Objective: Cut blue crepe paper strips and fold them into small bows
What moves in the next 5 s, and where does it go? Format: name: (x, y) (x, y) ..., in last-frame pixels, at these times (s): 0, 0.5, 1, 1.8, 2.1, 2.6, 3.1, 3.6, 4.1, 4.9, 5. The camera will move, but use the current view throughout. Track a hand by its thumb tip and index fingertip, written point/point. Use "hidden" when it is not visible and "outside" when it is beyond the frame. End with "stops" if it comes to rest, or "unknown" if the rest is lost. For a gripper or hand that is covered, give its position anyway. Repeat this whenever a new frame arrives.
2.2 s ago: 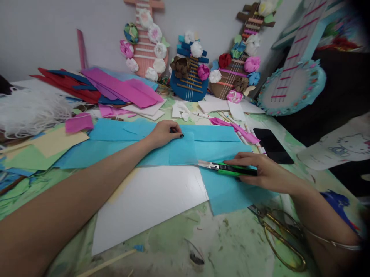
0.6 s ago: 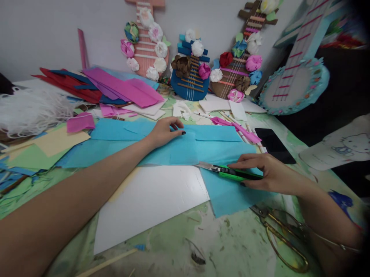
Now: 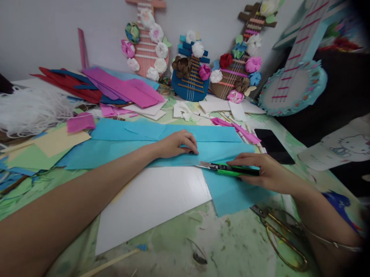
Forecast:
small blue crepe paper piece: (184, 158) (184, 158) (184, 157) (183, 150) (183, 150) (183, 151) (184, 153) (184, 161) stops
left hand: (193, 150)/(199, 155) (192, 148)/(197, 155) (189, 143)/(196, 149) (185, 136)/(186, 128) (182, 136)/(184, 130) (185, 138)/(184, 132) (183, 138)/(189, 138) (197, 155)/(194, 146) (196, 153)/(194, 146) (195, 148)/(193, 147) (196, 147)/(193, 147)
right hand: (241, 176)/(226, 166) (237, 178)/(221, 166) (236, 173)/(220, 162) (237, 173)/(221, 163) (237, 174)/(221, 163) (237, 173)/(221, 163) (237, 172)/(220, 163) (237, 176)/(220, 164) (240, 178)/(222, 166) (235, 171)/(220, 161) (236, 170)/(220, 161)

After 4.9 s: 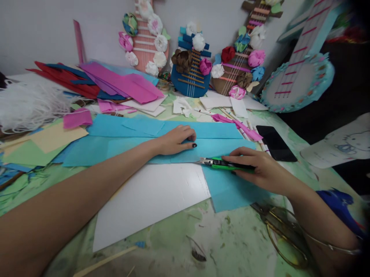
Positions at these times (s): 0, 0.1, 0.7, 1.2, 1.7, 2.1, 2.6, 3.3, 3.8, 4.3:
right hand: (236, 168)/(220, 158) (236, 167)/(221, 158) (233, 164)/(216, 156) (239, 165)/(221, 159) (241, 167)/(224, 159) (235, 168)/(219, 160) (239, 171)/(223, 163) (238, 173)/(222, 164) (238, 176)/(220, 166) (234, 175)/(217, 165)

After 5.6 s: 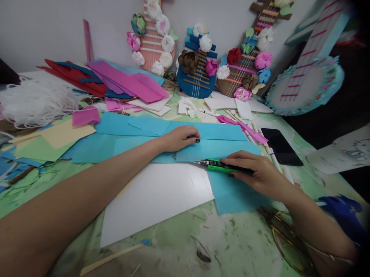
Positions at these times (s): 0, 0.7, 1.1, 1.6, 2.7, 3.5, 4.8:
green and black utility knife: (223, 166) (224, 168) (221, 169) (224, 170) (222, 170) (218, 170) (216, 171)
left hand: (198, 139)/(198, 143) (198, 148)/(198, 143) stops
right hand: (234, 170)/(220, 161) (237, 172)/(221, 164) (234, 173)/(219, 165) (238, 174)/(222, 166) (234, 175)/(219, 166) (231, 173)/(218, 165) (228, 175)/(215, 167)

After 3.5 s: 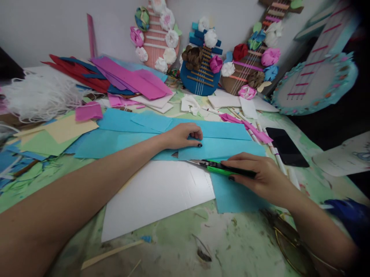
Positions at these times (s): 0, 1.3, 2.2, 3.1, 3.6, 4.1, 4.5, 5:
green and black utility knife: (221, 168) (218, 170) (217, 170) (221, 171) (222, 171) (228, 173) (220, 171) (223, 174)
right hand: (234, 172)/(220, 164) (230, 175)/(218, 166) (230, 175)/(218, 166) (234, 175)/(221, 166) (235, 176)/(222, 167) (241, 178)/(226, 170) (234, 176)/(221, 167) (236, 179)/(222, 171)

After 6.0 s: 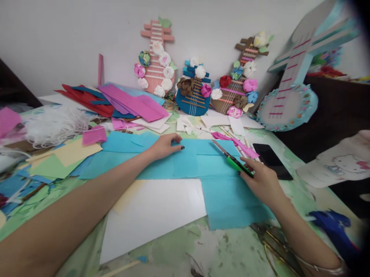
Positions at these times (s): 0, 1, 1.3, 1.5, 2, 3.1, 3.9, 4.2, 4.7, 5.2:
green and black utility knife: (234, 161) (240, 160) (248, 169) stops
small blue crepe paper piece: (186, 160) (193, 151) (193, 143) (186, 142) (172, 174) (183, 183) (178, 189) (176, 188) (174, 188) (173, 189)
left hand: (184, 147)/(182, 142) (193, 138)/(193, 133) (189, 130)/(188, 123) (181, 129)/(178, 124) (167, 155)/(167, 152) (172, 185)/(176, 189) (163, 201)/(169, 209) (164, 199)/(169, 210) (168, 201)/(169, 207) (168, 194)/(171, 196)
right hand: (243, 171)/(239, 159) (241, 163)/(235, 149) (231, 167)/(225, 151) (213, 171)/(211, 149) (184, 184)/(188, 165) (199, 192)/(182, 186) (194, 200)/(182, 206) (189, 200)/(179, 207) (184, 193)/(174, 202) (179, 195)/(177, 199)

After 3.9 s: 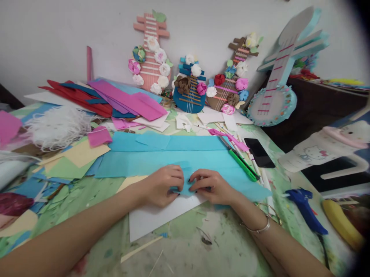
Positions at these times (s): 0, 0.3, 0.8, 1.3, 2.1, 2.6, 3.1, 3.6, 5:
left hand: (175, 191)/(181, 196) (175, 189)/(180, 197) (179, 190)/(180, 195) (178, 185)/(180, 186) (177, 184)/(180, 184) (178, 184)/(179, 189) (173, 195)/(178, 196) (173, 195)/(178, 199) (175, 201)/(181, 198)
right hand: (199, 188)/(190, 194) (196, 188)/(188, 195) (192, 184)/(183, 191) (187, 186)/(186, 189) stops

